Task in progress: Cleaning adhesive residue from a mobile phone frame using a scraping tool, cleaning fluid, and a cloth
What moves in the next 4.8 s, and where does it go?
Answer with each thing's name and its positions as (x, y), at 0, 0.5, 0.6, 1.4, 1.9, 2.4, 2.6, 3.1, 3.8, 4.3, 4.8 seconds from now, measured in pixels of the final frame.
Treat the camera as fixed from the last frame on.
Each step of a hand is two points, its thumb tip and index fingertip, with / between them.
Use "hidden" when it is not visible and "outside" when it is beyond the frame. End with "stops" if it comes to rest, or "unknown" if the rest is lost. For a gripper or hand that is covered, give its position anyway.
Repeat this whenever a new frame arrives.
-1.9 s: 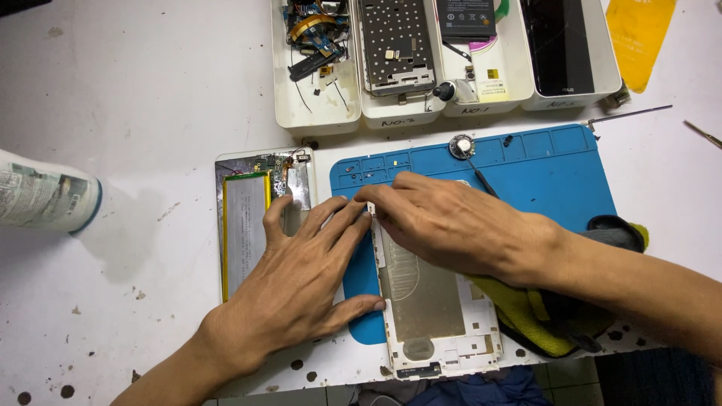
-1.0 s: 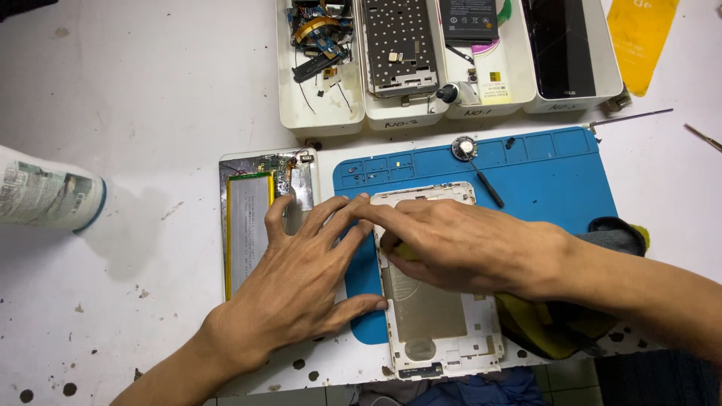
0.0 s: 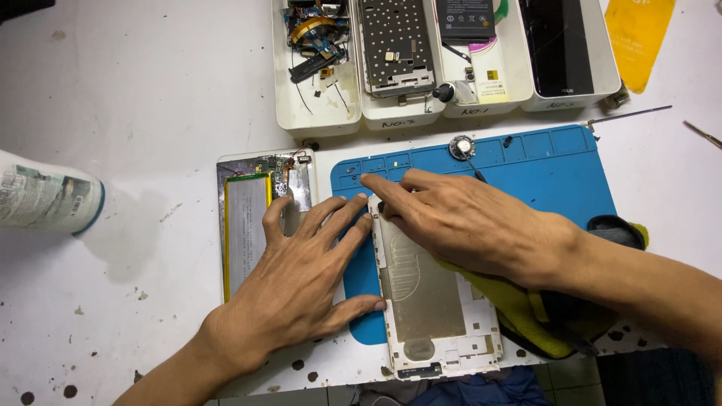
right hand: (403, 211)/(364, 178) (390, 223)/(361, 182) (390, 226)/(361, 183) (394, 265)/(357, 213) (384, 230)/(359, 177) (402, 214)/(382, 182) (427, 214)/(404, 180) (403, 228)/(377, 188) (389, 237)/(362, 194) (384, 231)/(361, 169) (382, 228)/(361, 175)

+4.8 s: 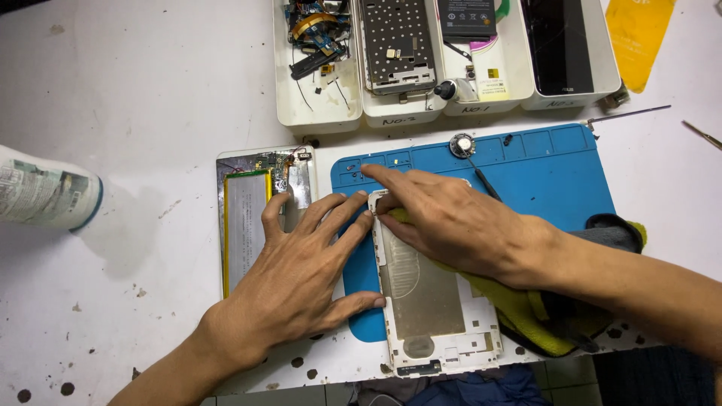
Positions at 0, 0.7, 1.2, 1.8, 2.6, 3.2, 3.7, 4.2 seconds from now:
yellow and gray cleaning cloth: (547, 300) (547, 297) (548, 292) (568, 266) (661, 207) (629, 198) (620, 196) (614, 195)
left hand: (384, 299)/(371, 216) (386, 298)/(371, 217) (385, 298)/(370, 215) (385, 298)/(370, 217) (446, 343)/(447, 271) (437, 342)/(438, 273) (445, 341)/(438, 268) (444, 340)/(439, 268)
right hand: (383, 225)/(363, 172) (392, 247)/(359, 184) (387, 210)/(366, 167) (509, 223)/(466, 173) (461, 206)/(442, 161) (445, 202)/(422, 171) (454, 200)/(430, 168) (458, 202)/(423, 168)

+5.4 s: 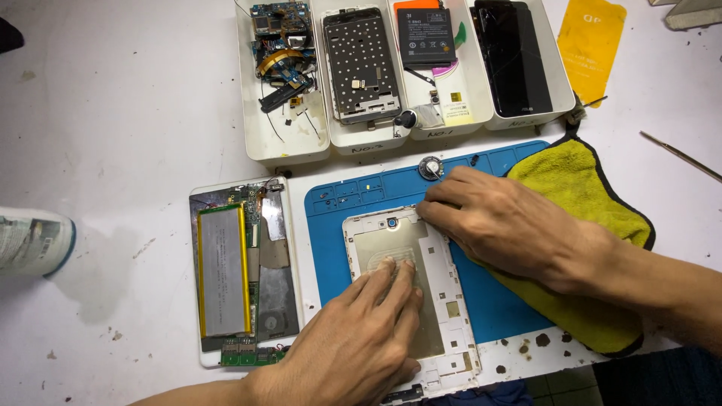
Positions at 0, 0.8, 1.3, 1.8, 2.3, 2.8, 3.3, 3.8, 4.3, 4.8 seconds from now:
yellow and gray cleaning cloth: (581, 214) (578, 209) (579, 209) (585, 207) (578, 226) (578, 226) (579, 229) (577, 214) stops
right hand: (443, 217)/(423, 208) (431, 221)/(433, 218) (424, 222)/(419, 212) (437, 221)/(426, 205) (441, 216)/(434, 198) (444, 219)/(437, 211) (480, 222)/(435, 211) (428, 225)/(408, 217) (439, 229)/(422, 222) (432, 228)/(409, 218)

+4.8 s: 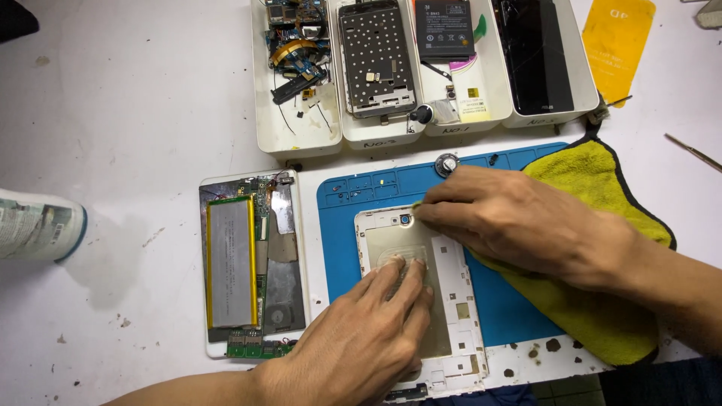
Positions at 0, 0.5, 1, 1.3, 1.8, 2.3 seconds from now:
yellow and gray cleaning cloth: (598, 212) (591, 217) (595, 215) (595, 216) (590, 221) (580, 225)
left hand: (417, 357)/(427, 285) (415, 355)/(426, 286) (420, 359)/(427, 285) (419, 360)/(426, 286) (419, 350)/(419, 296) (419, 360)/(415, 303)
right hand: (444, 226)/(420, 215) (437, 229)/(416, 220) (446, 229)/(421, 220) (445, 226)/(422, 218) (424, 227)/(405, 218) (423, 232)/(397, 220)

